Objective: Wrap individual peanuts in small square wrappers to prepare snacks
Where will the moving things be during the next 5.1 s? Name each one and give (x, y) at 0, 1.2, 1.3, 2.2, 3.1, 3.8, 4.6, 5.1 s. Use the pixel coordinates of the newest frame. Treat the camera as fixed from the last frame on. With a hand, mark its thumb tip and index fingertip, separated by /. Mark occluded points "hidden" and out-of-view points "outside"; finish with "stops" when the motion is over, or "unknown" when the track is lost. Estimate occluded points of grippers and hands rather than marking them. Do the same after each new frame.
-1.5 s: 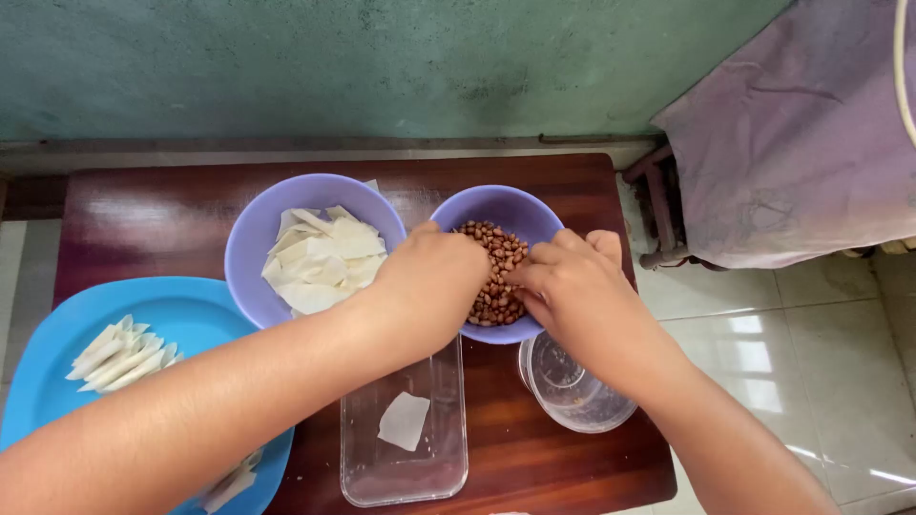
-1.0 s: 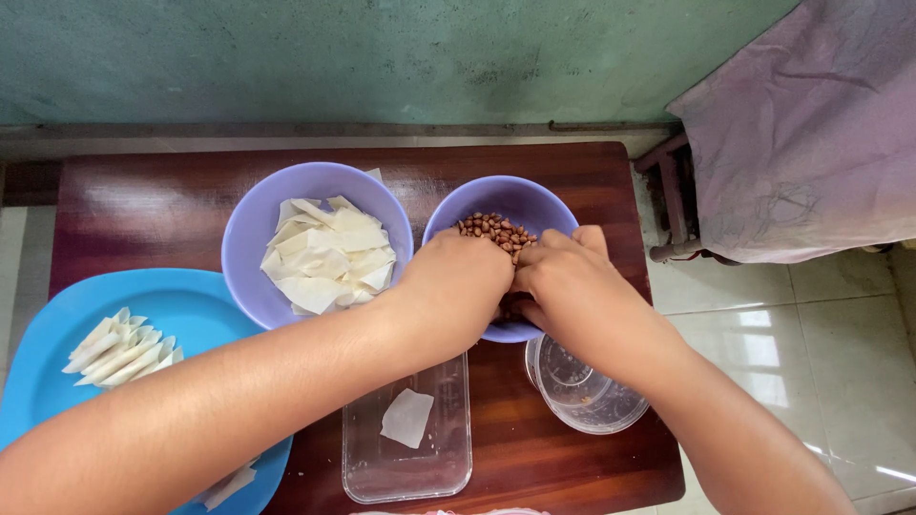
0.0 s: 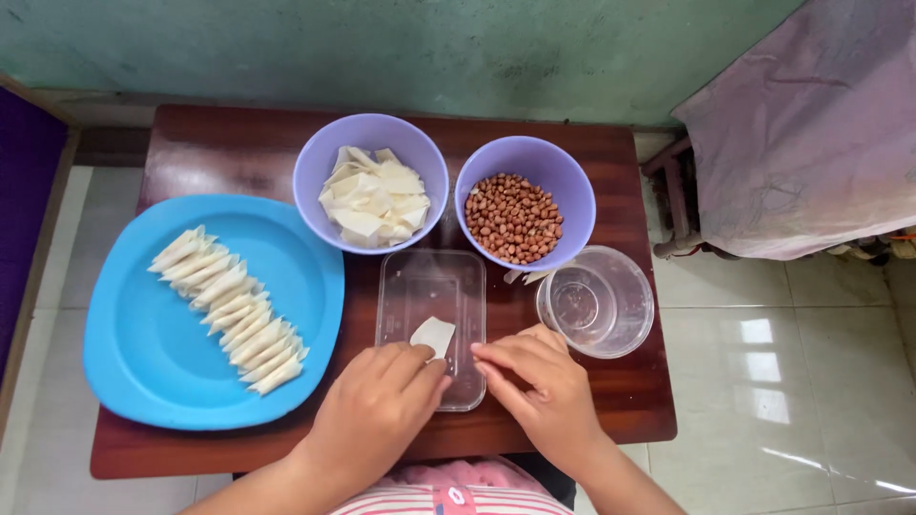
red-skinned peanut: (475, 358) (427, 369) (428, 369) hidden hidden hidden hidden hidden
left hand: (449, 375)/(439, 370) (424, 377)/(417, 381) (425, 378)/(417, 384) (421, 372)/(419, 369) (418, 374)/(418, 370) (411, 375)/(421, 376) (421, 371)/(419, 361) (423, 373)/(417, 361)
right hand: (479, 368)/(473, 352) (435, 371)/(427, 362) (434, 370)/(430, 363) (431, 377)/(425, 364) (435, 373)/(425, 367) (435, 368)/(425, 368) (434, 371)/(434, 365) (434, 368)/(435, 364)

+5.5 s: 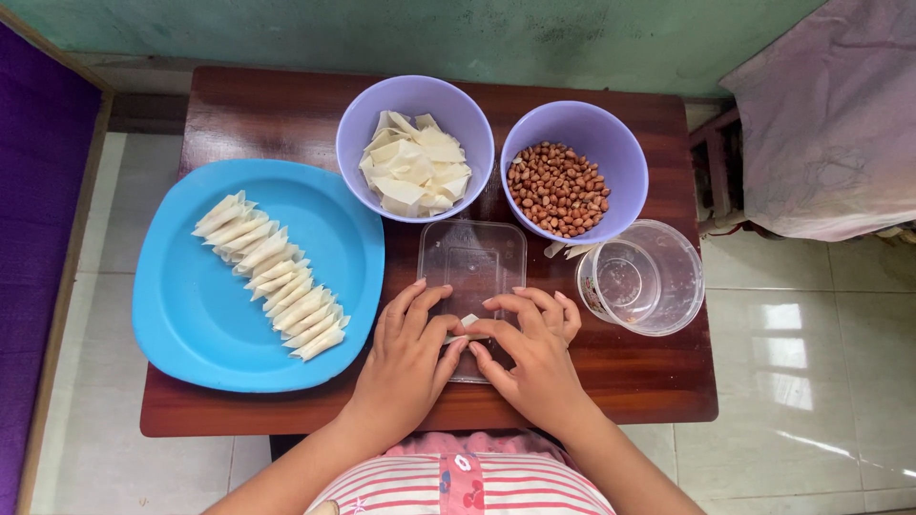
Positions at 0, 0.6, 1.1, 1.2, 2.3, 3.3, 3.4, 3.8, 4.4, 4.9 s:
right hand: (475, 343)/(472, 335) (474, 336)/(473, 332) (476, 334)/(472, 329) (476, 333)/(471, 329) (473, 335)/(472, 329) (477, 341)/(474, 335) (477, 340)/(473, 334) (621, 318)/(609, 300) (603, 312)/(611, 315) (518, 348)/(491, 330)

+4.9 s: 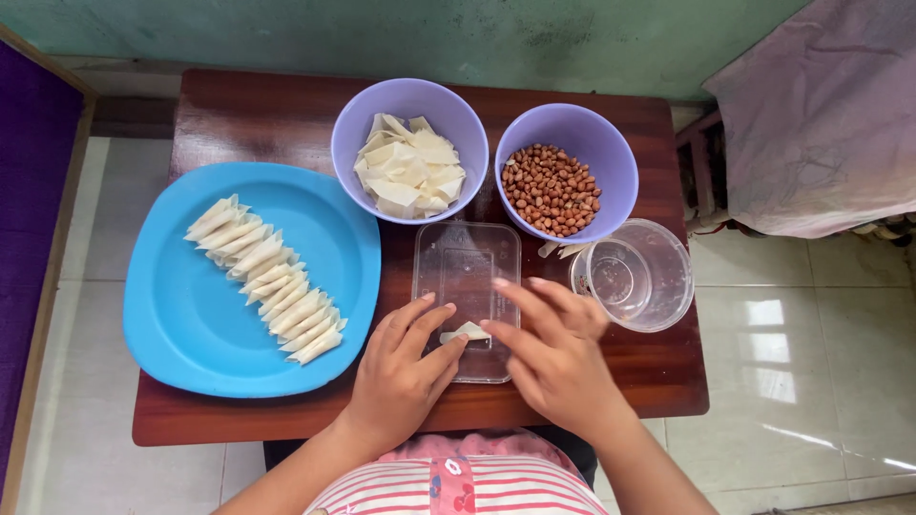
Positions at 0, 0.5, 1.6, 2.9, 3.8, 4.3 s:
left hand: (457, 348)/(461, 341) (454, 343)/(458, 339) (453, 344)/(459, 338) (457, 340)/(454, 332) (455, 337)/(454, 321) (453, 335)/(452, 323)
right hand: (514, 346)/(488, 329) (491, 341)/(460, 333) (494, 342)/(465, 335) (468, 337)/(470, 334) (467, 332)/(466, 330) (466, 332)/(465, 328)

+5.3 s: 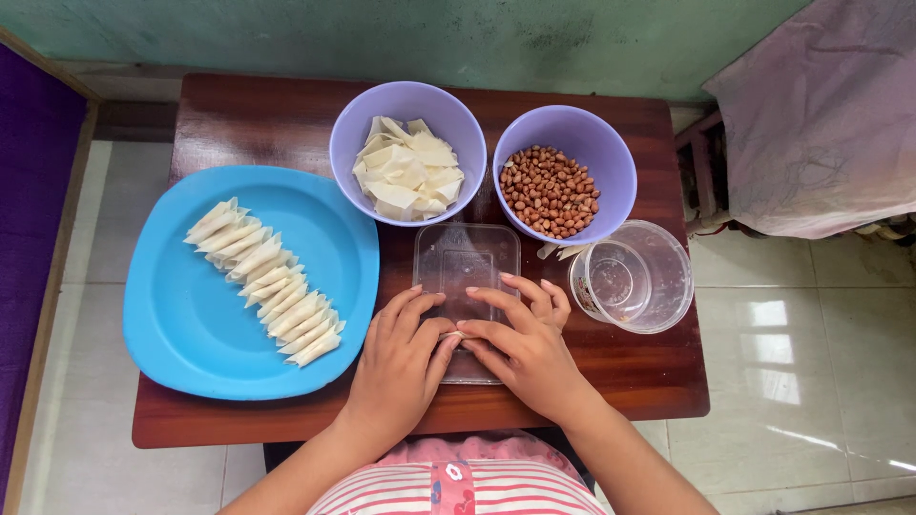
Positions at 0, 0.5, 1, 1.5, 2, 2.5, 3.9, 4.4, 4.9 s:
small white square wrapper: (457, 335) (455, 336) (457, 339) (457, 339) (455, 339) (455, 340) (462, 342) (456, 360) (346, 373)
left hand: (454, 338)/(451, 332) (459, 343)/(455, 323) (458, 344)/(456, 330) (459, 347)/(457, 329) (458, 344)/(456, 332) (458, 345)/(457, 329) (458, 347)/(457, 336) (451, 369)/(452, 357) (344, 382)/(353, 363)
right hand: (468, 339)/(462, 331) (471, 338)/(461, 331) (471, 341)/(466, 335) (473, 341)/(467, 333) (471, 342)/(467, 334) (471, 344)/(465, 334) (471, 345)/(466, 339) (468, 365)/(461, 354) (357, 374)/(350, 367)

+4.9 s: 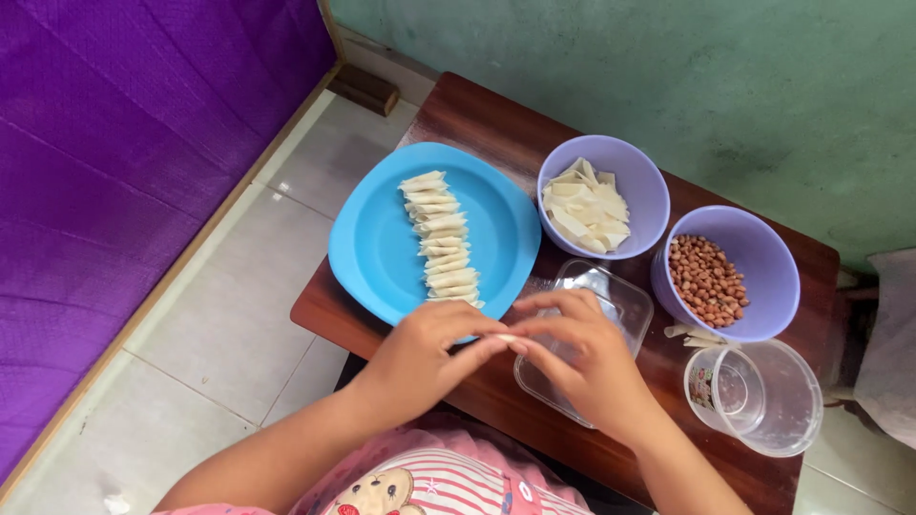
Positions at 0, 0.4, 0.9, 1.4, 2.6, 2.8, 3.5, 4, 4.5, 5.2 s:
small white square wrapper: (505, 339) (445, 267) (444, 270) (448, 261) hidden hidden hidden hidden hidden hidden
left hand: (507, 345)/(513, 335) (434, 269)/(444, 260) (430, 273)/(436, 266) (433, 264)/(439, 259) (576, 218)/(576, 217) (580, 237)/(588, 215) (592, 189)/(595, 191) (581, 179)/(590, 166) (572, 211)/(574, 208) (618, 211)/(642, 182)
right hand: (515, 345)/(505, 337) (459, 267)/(456, 269) (455, 265)/(456, 261) (461, 264)/(459, 260) (654, 224)/(653, 212) (627, 229)/(628, 212) (618, 209)/(618, 193) (649, 200)/(642, 186) (600, 225)/(596, 225) (643, 202)/(637, 189)

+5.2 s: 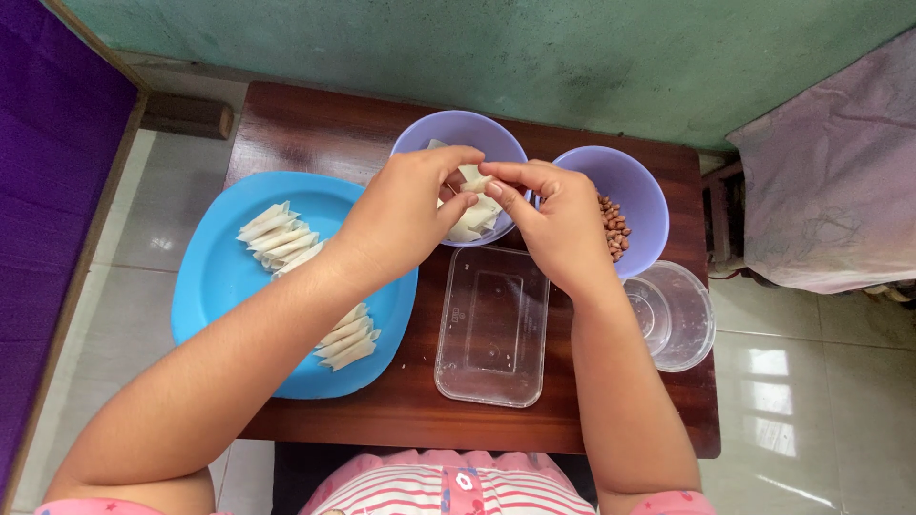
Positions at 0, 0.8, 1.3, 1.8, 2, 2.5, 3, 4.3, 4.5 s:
small white square wrapper: (477, 186) (516, 341) (508, 342) (506, 334) (507, 333) (505, 336) (505, 332) (532, 309) (533, 309)
left hand: (469, 196)/(482, 158) (514, 331)/(531, 306) (504, 330)/(514, 323) (495, 320)/(507, 303) (496, 319)/(506, 306) (494, 332)/(497, 332) (501, 346)/(501, 339) (529, 343)/(539, 330) (529, 340)/(538, 329)
right hand: (487, 182)/(476, 169) (523, 350)/(524, 341) (509, 356)/(511, 355) (508, 356)/(501, 341) (510, 359)/(505, 353) (499, 392)/(498, 358) (499, 404)/(503, 379) (612, 239)/(604, 234) (599, 236)/(585, 233)

